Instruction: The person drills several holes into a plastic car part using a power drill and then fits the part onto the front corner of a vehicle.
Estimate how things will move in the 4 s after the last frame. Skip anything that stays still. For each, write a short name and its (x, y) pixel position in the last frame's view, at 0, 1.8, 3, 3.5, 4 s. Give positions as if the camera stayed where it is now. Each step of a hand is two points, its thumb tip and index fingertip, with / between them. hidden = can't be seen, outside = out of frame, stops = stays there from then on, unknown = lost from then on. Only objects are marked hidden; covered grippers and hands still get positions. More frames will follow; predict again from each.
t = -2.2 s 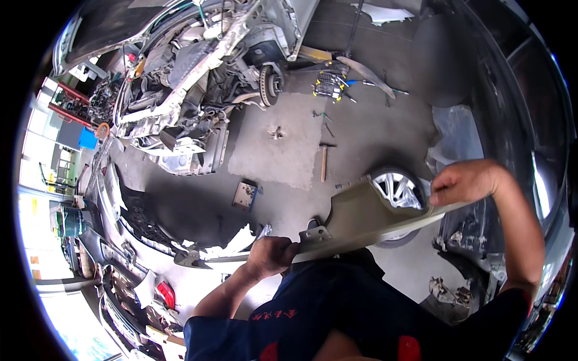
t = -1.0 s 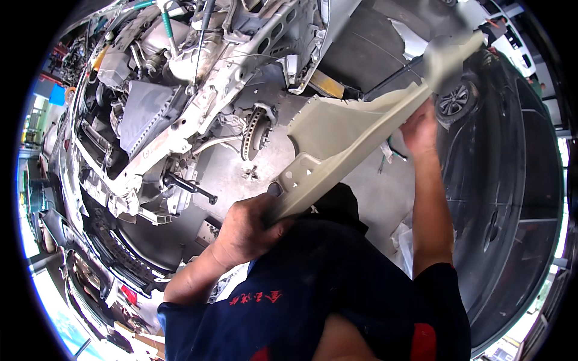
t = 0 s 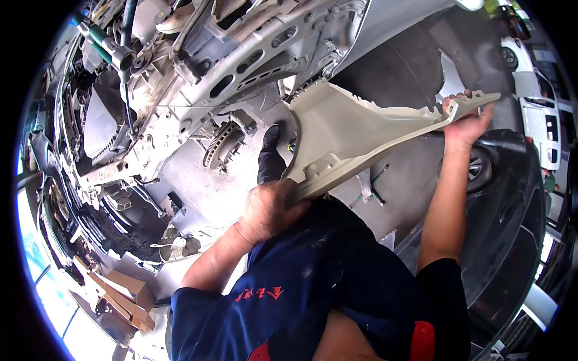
beige car fender panel: (352, 144) (322, 43) (298, 70) (321, 39) (315, 39)
left hand: (303, 206)/(289, 197) (254, 89)/(233, 111) (266, 87)/(256, 43) (261, 82)/(246, 48) (264, 80)/(239, 51)
right hand: (488, 105)/(471, 92) (387, 1)/(373, 7) outside outside (358, 37)/(351, 43)

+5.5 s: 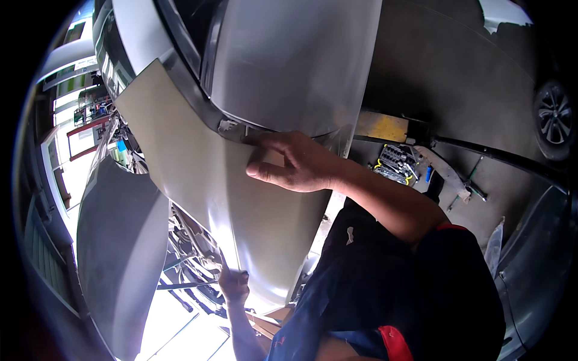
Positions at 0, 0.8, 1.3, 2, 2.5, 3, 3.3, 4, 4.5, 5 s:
beige car fender panel: (239, 199) (225, 220) (230, 167) (216, 183) (233, 198) (303, 211) (315, 221) (320, 227) (307, 211) (286, 197)
left hand: (245, 270)/(232, 261) (243, 283)/(237, 286) (263, 275)/(236, 251) (254, 283)/(237, 253) (259, 278)/(239, 250) (273, 288)/(244, 261) (284, 295)/(254, 268) (285, 299)/(253, 273) (285, 291)/(248, 262) (276, 281)/(245, 249)
right hand: (252, 172)/(251, 162) (245, 178)/(237, 142) (169, 131)/(178, 82) (157, 149)/(161, 89) (219, 77)/(225, 62) (332, 143)/(328, 159) (343, 157)/(339, 161) (338, 156)/(337, 156) (335, 152)/(327, 151) (325, 102)/(317, 119)

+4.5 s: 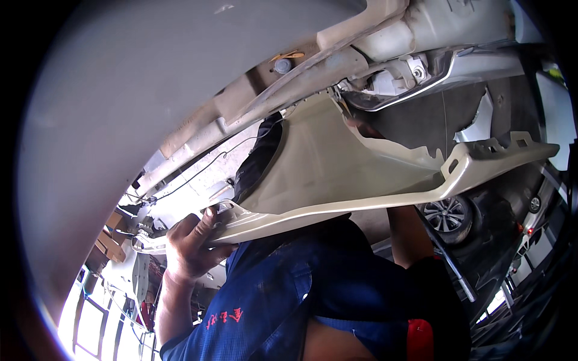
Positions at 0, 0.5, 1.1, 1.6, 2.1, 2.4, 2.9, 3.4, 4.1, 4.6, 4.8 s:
beige car fender panel: (330, 176) (337, 156) (341, 139) (372, 143) (377, 123) (361, 116) (354, 110) (354, 105) (323, 123) (325, 126) (289, 134)
left hand: (232, 248)/(214, 204) (228, 235)/(213, 180) (234, 233)/(208, 176) (225, 234)/(205, 188) (219, 228)/(193, 182) (219, 220)/(194, 175) (218, 215)/(194, 170) (220, 215)/(194, 164) (147, 174)/(151, 144) (298, 175)/(306, 117) (202, 173)/(175, 133)
right hand: (375, 141)/(356, 125) (431, 129)/(396, 112) (466, 138)/(468, 112) (451, 133)/(455, 110) (474, 118)/(466, 95) (464, 88)/(464, 79) (462, 79)/(460, 75) (456, 71)/(455, 76) (463, 36)/(444, 43) (470, 49)/(450, 54) (477, 54)/(458, 61)

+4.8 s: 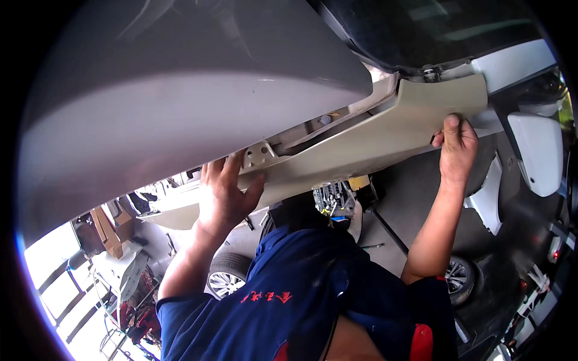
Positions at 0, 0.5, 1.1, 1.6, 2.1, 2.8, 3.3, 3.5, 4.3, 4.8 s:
beige car fender panel: (325, 161) (373, 139) (397, 126) (400, 122) (401, 124) (355, 138) (335, 144) (350, 151) (357, 134) (363, 143)
left hand: (255, 178)/(248, 142) (340, 173)/(349, 114) (394, 145)/(384, 117) (401, 136)/(393, 111) (389, 129)/(386, 116) (372, 74)/(343, 55) (363, 60)/(345, 46) (376, 87)/(360, 66) (344, 84)/(319, 68) (343, 78)/(311, 77)
right hand: (452, 113)/(442, 121) (448, 116)/(441, 123) (444, 119)/(439, 124) (443, 118)/(439, 119) (448, 117)/(443, 120) (403, 186)/(395, 187) (433, 268)/(438, 265) (424, 280)/(429, 275) (419, 183)/(416, 174) (391, 156)/(392, 151)

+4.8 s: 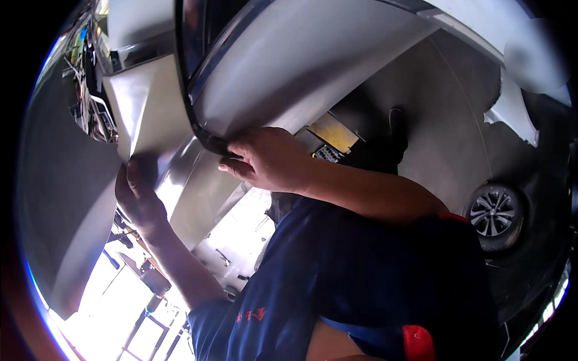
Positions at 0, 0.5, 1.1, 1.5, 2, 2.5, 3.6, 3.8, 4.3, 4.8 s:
beige car fender panel: (185, 180) (187, 183) (183, 170) (174, 149) (164, 143) (168, 149) (167, 146) (166, 146) (173, 144) (179, 156)
left hand: (129, 161)/(138, 154) (120, 167)/(124, 161) (125, 158)/(129, 152) (137, 142)/(149, 150) (150, 148)/(154, 158) (162, 155)/(161, 162) (154, 151)/(158, 161) (156, 150)/(157, 161) (170, 167)/(158, 160) (180, 199)/(166, 175)
right hand: (225, 169)/(237, 156) (221, 171)/(236, 161) (223, 162)/(238, 159) (202, 124)/(217, 122) (195, 114)/(204, 109) (195, 118)/(203, 105) (184, 113)/(202, 109) (185, 113)/(203, 107) (185, 112)/(204, 107) (189, 108)/(205, 106)

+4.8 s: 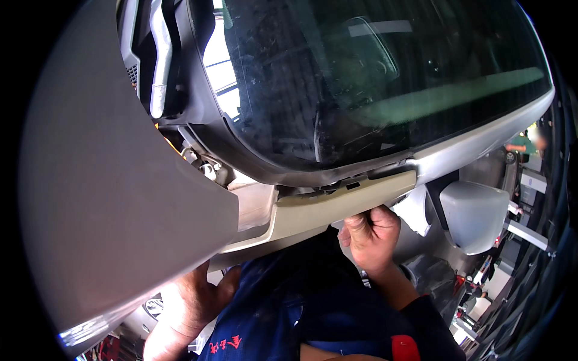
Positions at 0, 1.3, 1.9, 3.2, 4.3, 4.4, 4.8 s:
beige car fender panel: (280, 233) (286, 241) (277, 234) (271, 231) (254, 240) stops
left hand: (232, 269)/(217, 236) (239, 260)/(235, 253) (239, 255)/(230, 238) (241, 245)/(226, 229) (237, 252)/(209, 247) stops
right hand: (346, 210)/(344, 210) (322, 227)/(338, 207) (326, 219)/(340, 198) (340, 212)/(340, 208) (285, 200)/(310, 210) (271, 197)/(298, 216) (265, 196)/(297, 219)

